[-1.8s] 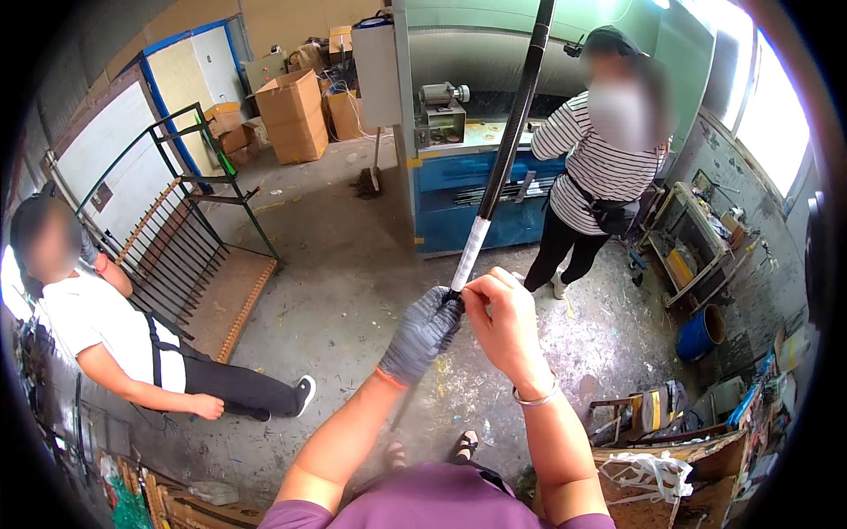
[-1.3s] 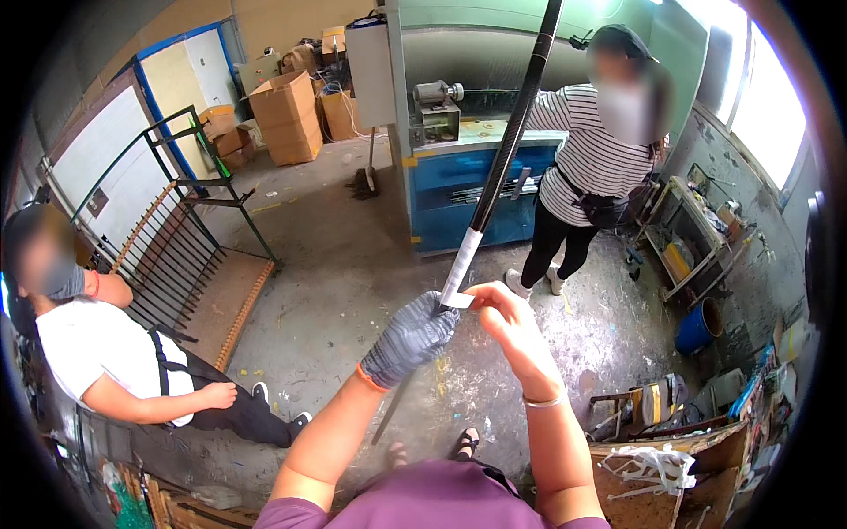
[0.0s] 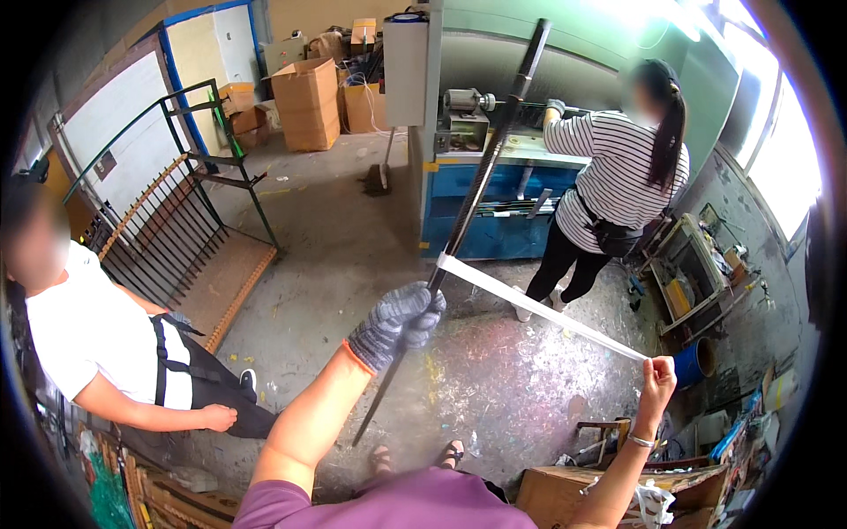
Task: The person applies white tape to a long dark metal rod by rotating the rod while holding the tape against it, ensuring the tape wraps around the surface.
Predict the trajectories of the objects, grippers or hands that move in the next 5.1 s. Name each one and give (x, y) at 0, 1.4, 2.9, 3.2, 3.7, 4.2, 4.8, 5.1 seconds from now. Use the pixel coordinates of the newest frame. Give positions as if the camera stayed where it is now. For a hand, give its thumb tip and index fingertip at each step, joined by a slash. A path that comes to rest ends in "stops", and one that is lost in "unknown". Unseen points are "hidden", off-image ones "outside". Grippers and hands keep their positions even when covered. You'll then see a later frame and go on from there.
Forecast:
long dark rod: (446, 261) (251, 330) hidden hidden hidden hidden hidden hidden
white tape strip: (545, 312) (606, 440) (654, 497) hidden hidden hidden hidden hidden
left hand: (431, 301)/(440, 305) (290, 345)/(288, 341) (325, 444)/(318, 433) (353, 444)/(350, 439) (350, 452)/(345, 451) (367, 442)/(363, 439) (349, 459)/(345, 460) (366, 443)/(363, 438)
right hand: (650, 359)/(651, 368) (650, 470)/(654, 472) (680, 507)/(688, 506) (648, 490)/(656, 488) outside (524, 483)/(523, 484) (507, 515)/(507, 517) (516, 492)/(516, 494)

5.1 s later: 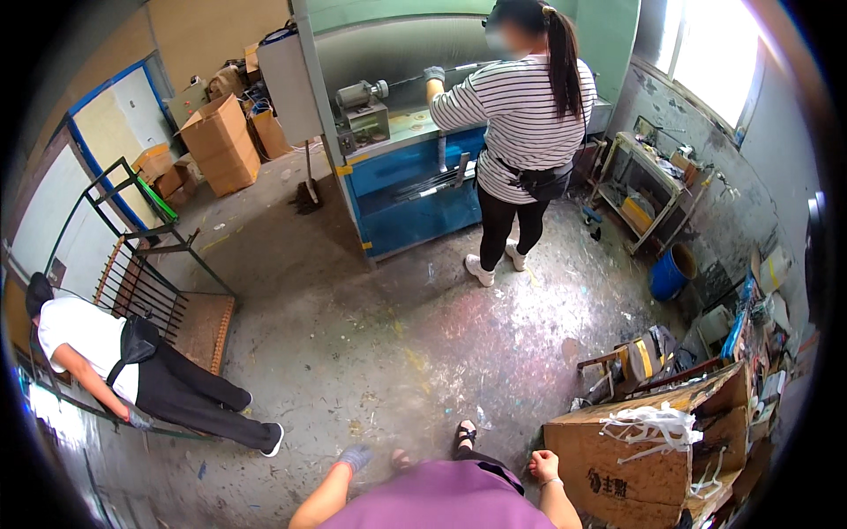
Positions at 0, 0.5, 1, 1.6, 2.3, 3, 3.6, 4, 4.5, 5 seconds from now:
long dark rod: (454, 70) (454, 70) (454, 70) (454, 70) (454, 70) (454, 70) (424, 177) (432, 238) (408, 263) (404, 269)
white tape strip: hidden hidden hidden hidden hidden (439, 77) (415, 144) (424, 223) (388, 266) (386, 272)
left hand: (373, 453)/(369, 449) (370, 474)/(365, 475) (380, 460)/(374, 459) (374, 470)/(368, 469) (381, 473)/(376, 475) (380, 469)/(377, 472) (390, 345)/(394, 337) (426, 279)/(449, 277) (388, 317)/(404, 318) (392, 327)/(396, 327)
right hand: (534, 455)/(535, 456) (535, 476)/(535, 478) (535, 460)/(536, 461) (535, 469)/(535, 471) (541, 395)/(541, 398) (490, 180)/(490, 190) (457, 284)/(459, 299) (438, 392)/(428, 377) (421, 320)/(417, 307) (398, 316)/(399, 312)

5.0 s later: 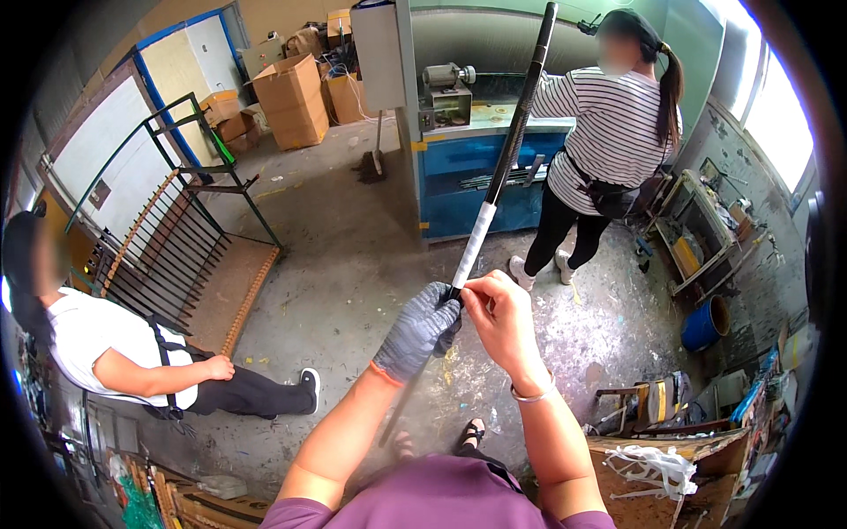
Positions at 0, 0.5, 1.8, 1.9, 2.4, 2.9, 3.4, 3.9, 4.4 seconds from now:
long dark rod: (471, 251) (461, 253) (461, 296) (472, 303) (490, 303) (478, 329) (408, 267) (268, 314) (251, 309)
white tape strip: (474, 245) (463, 243) (453, 327) (463, 331) (537, 342) (556, 355) (511, 329) (586, 415) (650, 461)
left hand: (460, 303)/(463, 304) (448, 296)/(456, 302) (398, 366)/(436, 346) (410, 373)/(449, 345) (451, 356)/(467, 358) (442, 366)/(469, 371) (395, 301)/(400, 307) (312, 325)/(311, 326) (284, 326)/(280, 325)
right hand: (467, 293)/(469, 289) (470, 302)/(471, 303) (567, 351)/(569, 347) (579, 356)/(581, 353) (625, 394)/(625, 394) (670, 384)/(670, 381) (630, 382)/(629, 382) (660, 434)/(660, 434) (702, 464)/(698, 468)

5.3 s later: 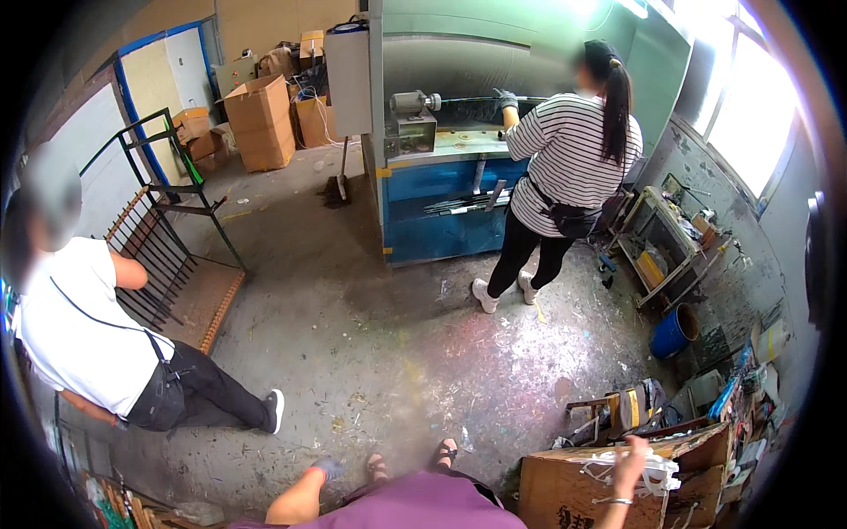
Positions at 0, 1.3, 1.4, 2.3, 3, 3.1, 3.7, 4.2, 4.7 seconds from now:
long dark rod: (524, 99) (524, 99) (524, 99) (524, 99) (524, 99) (524, 99) (524, 99) (524, 99) (479, 202)
white tape strip: hidden hidden hidden hidden hidden hidden hidden (515, 112) (475, 175)
left hand: (346, 470)/(340, 465) (358, 463)/(354, 462) (357, 464)/(354, 462) (358, 463)/(353, 459) (359, 464)/(354, 461) (360, 463)/(355, 461) (364, 464)/(358, 460) (358, 466)/(351, 462) (424, 295)/(437, 293)
right hand: (620, 453)/(630, 441) (510, 494)/(510, 494) (510, 494)/(510, 494) (510, 491)/(510, 492) (511, 490)/(511, 489) (511, 489)/(512, 489) (538, 435)/(536, 444) (525, 195)/(522, 209) (490, 336)/(493, 350)

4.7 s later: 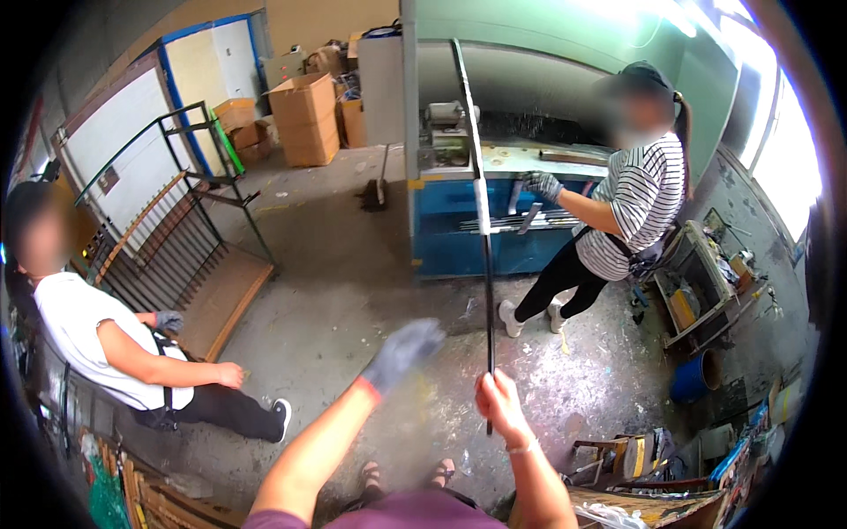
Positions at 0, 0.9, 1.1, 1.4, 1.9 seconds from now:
long dark rod: (486, 235) (252, 447) (222, 448) (214, 459) (318, 436)
white tape strip: (482, 206) (406, 338) (385, 345) (388, 363) (361, 475)
left hand: (418, 328)/(435, 325) (395, 375)/(403, 377) (389, 381)/(398, 376) (392, 399)/(402, 386) (293, 487)/(324, 489)
right hand: (484, 379)/(485, 392) (417, 363)/(416, 365) (405, 390)/(406, 393) (397, 398)/(402, 366) (541, 445)/(549, 454)

